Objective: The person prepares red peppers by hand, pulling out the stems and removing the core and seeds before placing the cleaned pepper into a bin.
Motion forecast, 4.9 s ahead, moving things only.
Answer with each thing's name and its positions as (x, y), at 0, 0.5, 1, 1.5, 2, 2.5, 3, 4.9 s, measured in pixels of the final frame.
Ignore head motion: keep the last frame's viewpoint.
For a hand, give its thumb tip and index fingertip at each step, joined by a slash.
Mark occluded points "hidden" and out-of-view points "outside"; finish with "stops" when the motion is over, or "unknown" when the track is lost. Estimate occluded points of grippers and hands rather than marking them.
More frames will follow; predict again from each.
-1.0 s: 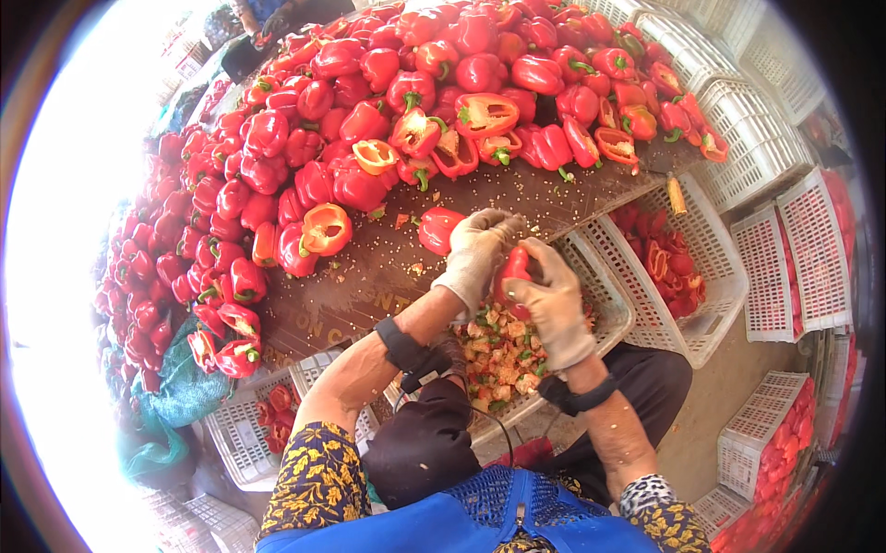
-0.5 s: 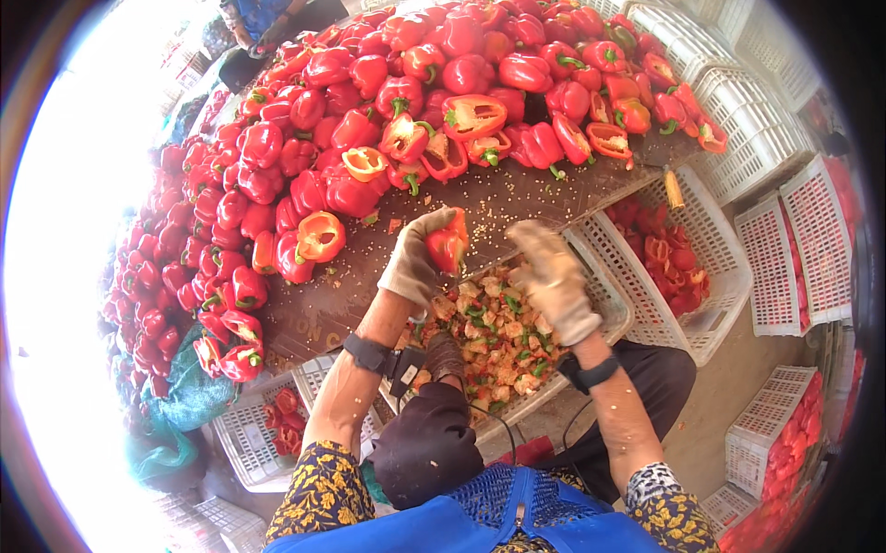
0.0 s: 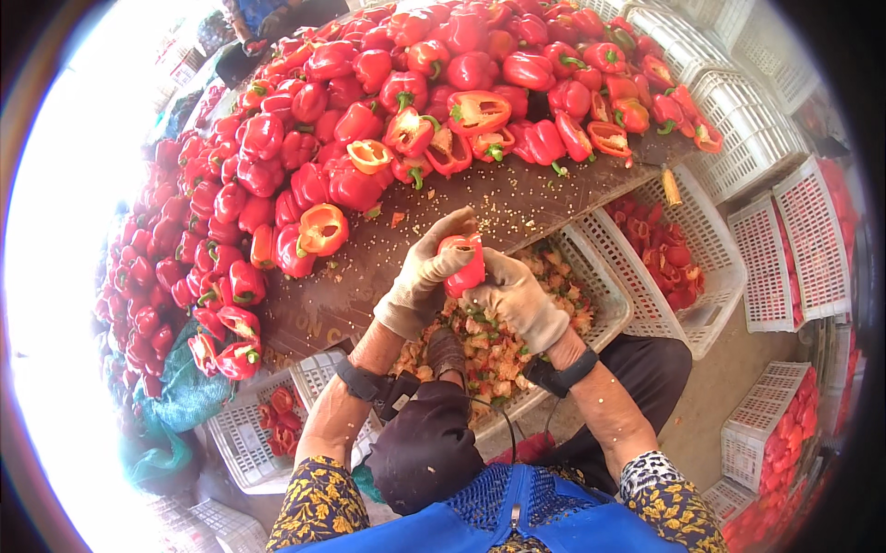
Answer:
red pepper half: (462, 264) (455, 254) (408, 235) (401, 240) (454, 247) (529, 253) hidden hidden
red pepper half with orange interior: (323, 229) (323, 229) (323, 229) (323, 229) (323, 229) (323, 229) (371, 226) (376, 278)
pepper core with curved green stem: hidden hidden hidden hidden hidden hidden (387, 259) (449, 260)
left hand: (466, 249)/(467, 213) (459, 225)/(458, 212) (376, 208)/(414, 204) (361, 211)/(407, 210) (439, 219)/(448, 216) (431, 255)/(412, 192) (361, 233)/(358, 190) (344, 231)/(366, 264)
right hand: (463, 294)/(457, 254) (451, 266)/(455, 234) (482, 212)/(466, 196) (479, 296)/(486, 275) (433, 280)/(436, 259) (526, 264)/(538, 227) (503, 248)/(494, 240) (471, 244)/(452, 229)

